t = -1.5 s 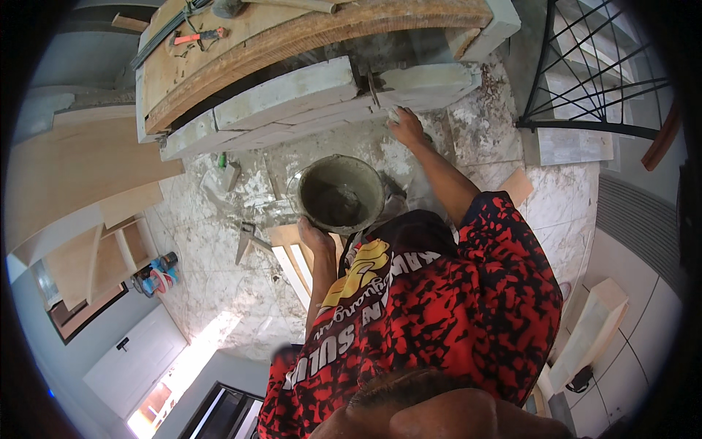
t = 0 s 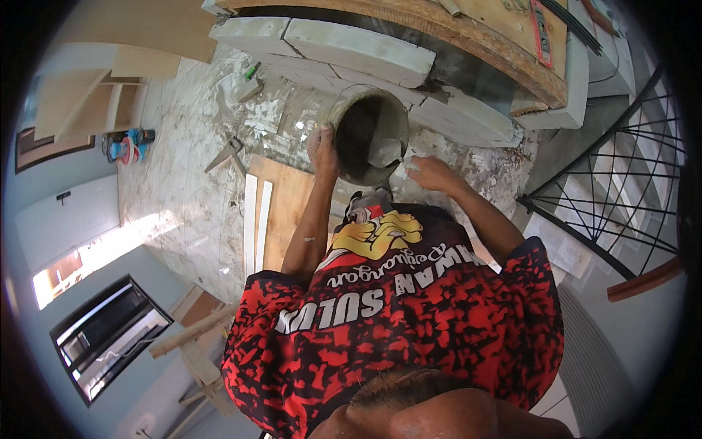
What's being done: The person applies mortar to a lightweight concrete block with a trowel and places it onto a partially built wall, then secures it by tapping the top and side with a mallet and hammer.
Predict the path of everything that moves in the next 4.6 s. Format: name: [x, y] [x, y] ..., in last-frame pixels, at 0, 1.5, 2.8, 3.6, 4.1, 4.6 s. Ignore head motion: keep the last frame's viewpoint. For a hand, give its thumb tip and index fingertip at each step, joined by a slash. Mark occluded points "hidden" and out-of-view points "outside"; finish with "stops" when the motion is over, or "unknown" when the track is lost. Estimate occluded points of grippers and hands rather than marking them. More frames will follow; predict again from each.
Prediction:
mortar bucket: [367, 135] [450, 134] [392, 173] [380, 155] [356, 149] [356, 150]
wooden-handled trowel: [392, 156] [461, 156] [453, 95] [452, 127] [471, 131] [437, 133]
left hand: [325, 127]/[335, 130] [406, 132]/[414, 132] [353, 193]/[358, 185] [336, 164]/[343, 158] [311, 153]/[321, 148] [308, 153]/[320, 146]
right hand: [411, 171]/[414, 160] [486, 165]/[482, 160] [477, 120]/[472, 107] [453, 141]/[452, 143] [469, 146]/[471, 147] [432, 152]/[441, 150]

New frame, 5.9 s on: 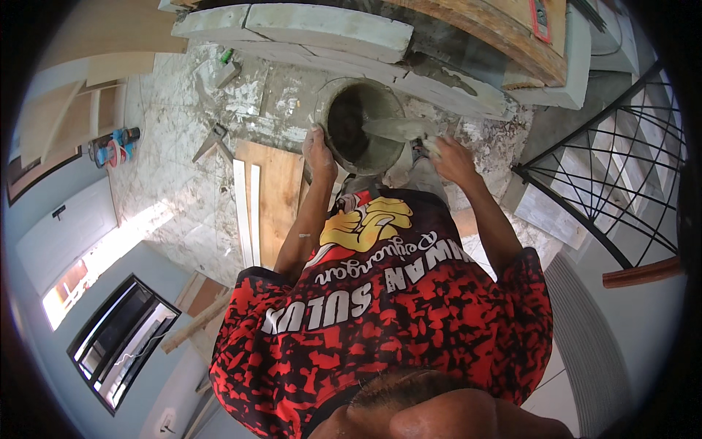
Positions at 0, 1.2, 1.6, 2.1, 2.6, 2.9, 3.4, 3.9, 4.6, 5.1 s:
mortar bucket: [363, 127] [438, 122] [421, 132] [391, 137] [376, 146] [358, 150] [349, 153] [351, 155] [371, 148] [373, 151]
wooden-handled trowel: [400, 132] [483, 133] [500, 102] [500, 125] [472, 132] [452, 115] [473, 116] [456, 101] [506, 121] [458, 108]
left hand: [318, 128]/[326, 127] [391, 114]/[403, 107] [371, 137]/[383, 127] [343, 150]/[352, 141] [327, 158]/[338, 147] [309, 163]/[322, 150] [302, 167]/[313, 155] [306, 169]/[316, 161] [322, 157]/[333, 146] [325, 161]/[335, 151]
right hand: [438, 155]/[439, 141] [506, 156]/[494, 145] [513, 137]/[514, 123] [499, 153]/[502, 148] [472, 145]/[460, 146] [456, 123]/[444, 125] [470, 123]/[461, 126] [453, 119]/[457, 120] [505, 138]/[507, 142] [456, 137]/[466, 132]

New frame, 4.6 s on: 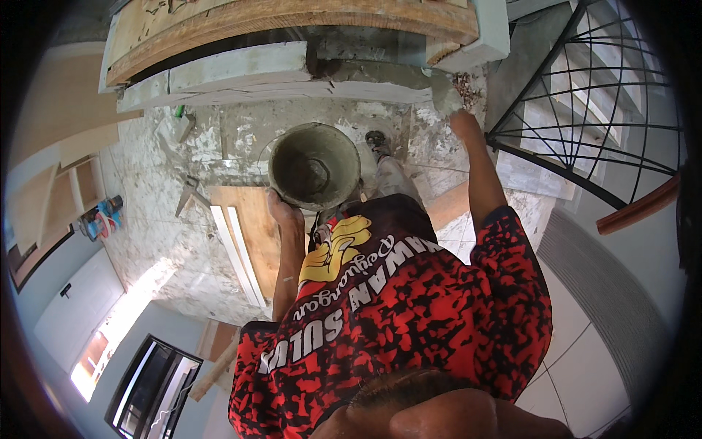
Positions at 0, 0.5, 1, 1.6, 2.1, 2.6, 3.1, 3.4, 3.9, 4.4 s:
mortar bucket: [315, 167] [317, 169] [319, 173] [331, 161] [344, 149] [368, 137] [381, 128] [370, 138] [361, 139] [363, 139]
wooden-handled trowel: [446, 97] [392, 100] [430, 105] [442, 101] [441, 126] [380, 152] [431, 139] [462, 101] [458, 102] [448, 110]
left hand: [271, 190]/[279, 176] [273, 192]/[282, 180] [275, 196]/[283, 184] [285, 182]/[293, 169] [296, 165]/[305, 158] [327, 136]/[336, 132] [332, 131]/[342, 124] [322, 144]/[332, 135] [312, 148]/[321, 139] [313, 147]/[324, 137]
right hand: [450, 114]/[454, 117] [398, 129]/[408, 121] [424, 129]/[435, 124] [445, 125]/[452, 121] [447, 154]/[453, 141] [399, 170]/[397, 164] [452, 154]/[447, 148] [468, 131]/[473, 124] [458, 139]/[466, 131] [445, 131]/[449, 131]

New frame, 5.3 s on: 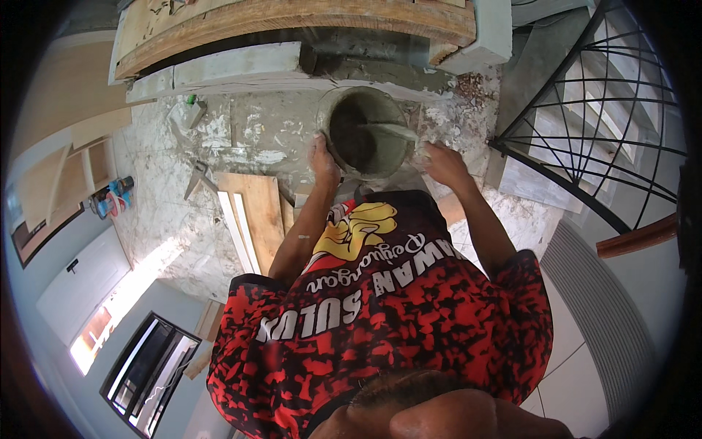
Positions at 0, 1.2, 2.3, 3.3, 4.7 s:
mortar bucket: [365, 133] [375, 133] [369, 131] [355, 125] [399, 128]
wooden-handled trowel: [398, 133] [458, 94] [458, 111] [372, 137] [476, 118]
left hand: [320, 134]/[328, 130] [326, 135]/[337, 127] [321, 135]/[331, 128] [305, 109]/[318, 103] [344, 141]/[355, 130]
right hand: [427, 158]/[427, 145] [468, 126]/[474, 112] [454, 133]/[460, 129] [396, 164]/[393, 147] [491, 149]/[492, 133]

